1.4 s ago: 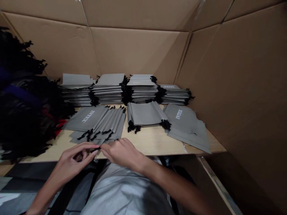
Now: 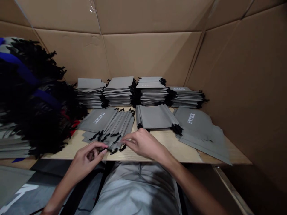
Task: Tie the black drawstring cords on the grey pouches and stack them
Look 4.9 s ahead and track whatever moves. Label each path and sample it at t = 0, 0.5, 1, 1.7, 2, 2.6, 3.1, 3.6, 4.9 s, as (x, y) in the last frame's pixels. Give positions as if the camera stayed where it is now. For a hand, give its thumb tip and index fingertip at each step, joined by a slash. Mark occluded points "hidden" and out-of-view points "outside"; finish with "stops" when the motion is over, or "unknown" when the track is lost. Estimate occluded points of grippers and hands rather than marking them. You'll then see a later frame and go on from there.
left hand: (106, 150)/(106, 147) (98, 144)/(102, 141) (97, 140)/(95, 136) (112, 131)/(110, 136) (140, 121)/(137, 128) (171, 111)/(166, 108) (169, 113)/(165, 111) (160, 108)/(156, 105) (115, 121)/(114, 115)
right hand: (125, 142)/(120, 142) (145, 118)/(142, 120) (146, 117)/(143, 119) (165, 105)/(161, 108) (198, 92)/(191, 96) (211, 90)/(200, 93) (223, 87)/(209, 91) (214, 91)/(203, 94) (128, 142)/(129, 139)

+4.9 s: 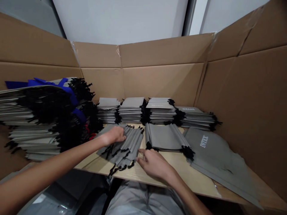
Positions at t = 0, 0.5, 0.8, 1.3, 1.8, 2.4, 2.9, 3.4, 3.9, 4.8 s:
left hand: (127, 136)/(127, 131) (129, 132)/(128, 127) (132, 137)/(132, 131) (131, 134)/(132, 128) (135, 137)/(134, 133) (136, 137)/(135, 131) (135, 140)/(134, 134) (134, 141)/(132, 136) (133, 139)/(131, 136) (119, 140)/(126, 133)
right hand: (138, 159)/(139, 156) (139, 160)/(138, 154) (139, 160)/(138, 155) (139, 161)/(138, 154) (138, 160)/(138, 156) (138, 160)/(137, 152) (134, 151)/(135, 149) (135, 151)/(135, 146) (135, 145)/(135, 141) (130, 162)/(125, 159)

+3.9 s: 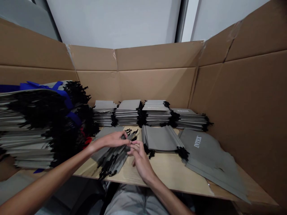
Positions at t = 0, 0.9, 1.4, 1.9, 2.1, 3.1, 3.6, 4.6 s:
bunch of grey INTEX drawstring pouches: (113, 152) (111, 150) (109, 152) (109, 153) (109, 154) (100, 123) (117, 149) (117, 143)
left hand: (129, 142)/(127, 139) (116, 143)/(122, 136) (118, 153)/(119, 145) (117, 149)/(121, 143) (120, 157)/(124, 147) (90, 122)/(84, 111) (128, 160)/(134, 147) (101, 136)/(91, 113)
right hand: (131, 148)/(132, 144) (126, 165)/(122, 162) (126, 164)/(121, 160) (129, 162)/(125, 159) (129, 162)/(124, 159) (138, 148)/(133, 147) (148, 140)/(144, 143) (140, 148)/(135, 133)

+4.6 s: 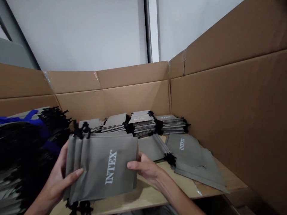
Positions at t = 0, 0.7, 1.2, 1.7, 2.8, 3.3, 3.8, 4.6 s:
bunch of grey INTEX drawstring pouches: (103, 167) (111, 176) (115, 176) (117, 178) (112, 178) (122, 159) (148, 139) (151, 145)
left hand: (85, 163)/(74, 139) (101, 177)/(98, 170) (105, 178)/(102, 173) (107, 182)/(100, 170) (100, 184)/(101, 177) (109, 160)/(112, 154) (140, 135)/(140, 136) unknown
right hand: (125, 168)/(122, 151) (119, 176)/(120, 164) (120, 175)/(123, 163) (119, 181)/(120, 168) (121, 181)/(118, 170) (132, 157)/(133, 149) (150, 132)/(152, 134) (165, 140)/(168, 136)

